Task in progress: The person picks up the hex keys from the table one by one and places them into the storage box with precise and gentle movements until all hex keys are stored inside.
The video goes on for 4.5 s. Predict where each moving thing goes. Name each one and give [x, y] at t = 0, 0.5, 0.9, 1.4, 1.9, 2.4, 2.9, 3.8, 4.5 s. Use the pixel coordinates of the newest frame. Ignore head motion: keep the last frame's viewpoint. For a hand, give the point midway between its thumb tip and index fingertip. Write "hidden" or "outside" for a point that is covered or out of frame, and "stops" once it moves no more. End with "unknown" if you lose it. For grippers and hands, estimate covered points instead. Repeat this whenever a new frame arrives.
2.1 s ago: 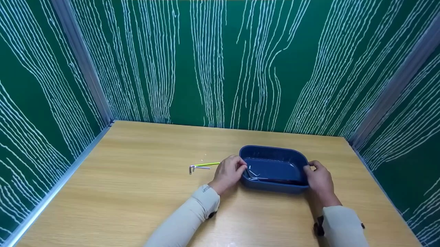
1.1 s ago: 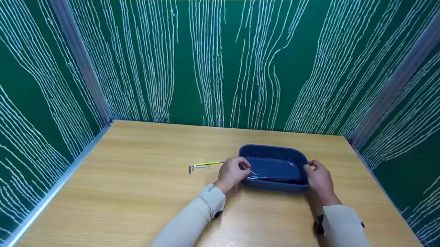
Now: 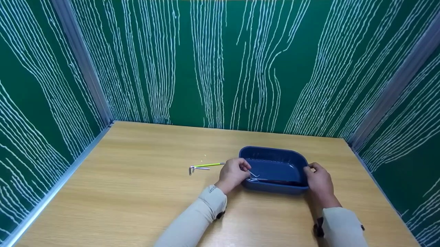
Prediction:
left hand: [258, 170] [257, 170] [258, 170] [259, 168] [253, 164] [237, 162] [219, 161] [206, 170] [205, 171]

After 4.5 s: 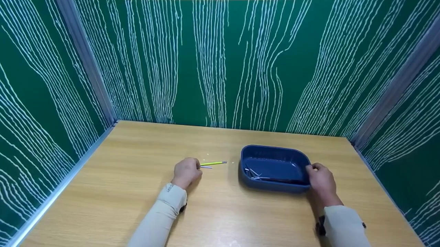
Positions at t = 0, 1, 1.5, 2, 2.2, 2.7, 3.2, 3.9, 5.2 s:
pinkish silver hex key: [204, 167] [205, 167] [205, 168] [205, 172] [206, 172] [207, 172] [207, 173] [212, 166] [238, 156]
left hand: [208, 170] [208, 169] [209, 170] [208, 172] [208, 172] [209, 171] [209, 174] [216, 165] [242, 157]

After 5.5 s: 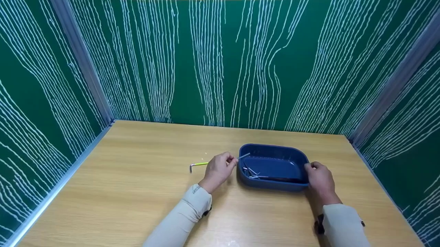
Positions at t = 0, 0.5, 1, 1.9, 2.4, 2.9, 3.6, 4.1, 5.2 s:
pinkish silver hex key: [242, 157] [243, 165] [248, 160] [253, 171] [254, 172] [254, 172] [254, 171] stops
left hand: [246, 159] [246, 166] [252, 162] [260, 167] [261, 168] [262, 168] [262, 168] [263, 166] [233, 162]

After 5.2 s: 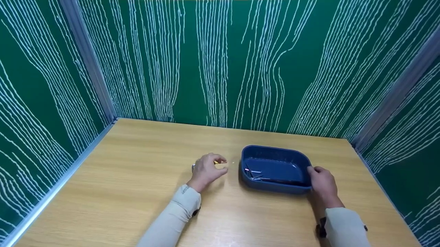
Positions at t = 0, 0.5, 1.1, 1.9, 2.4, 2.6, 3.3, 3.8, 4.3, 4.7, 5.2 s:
long yellow hex key: [217, 163] [217, 163] [217, 163] [210, 165] [211, 166] [212, 165] [223, 154] [247, 158] [263, 164] [271, 167] [266, 170]
left hand: [235, 163] [221, 162] [212, 162] [209, 167] [210, 168] [211, 165] [223, 154] [242, 158] [258, 162] [267, 165] [265, 167]

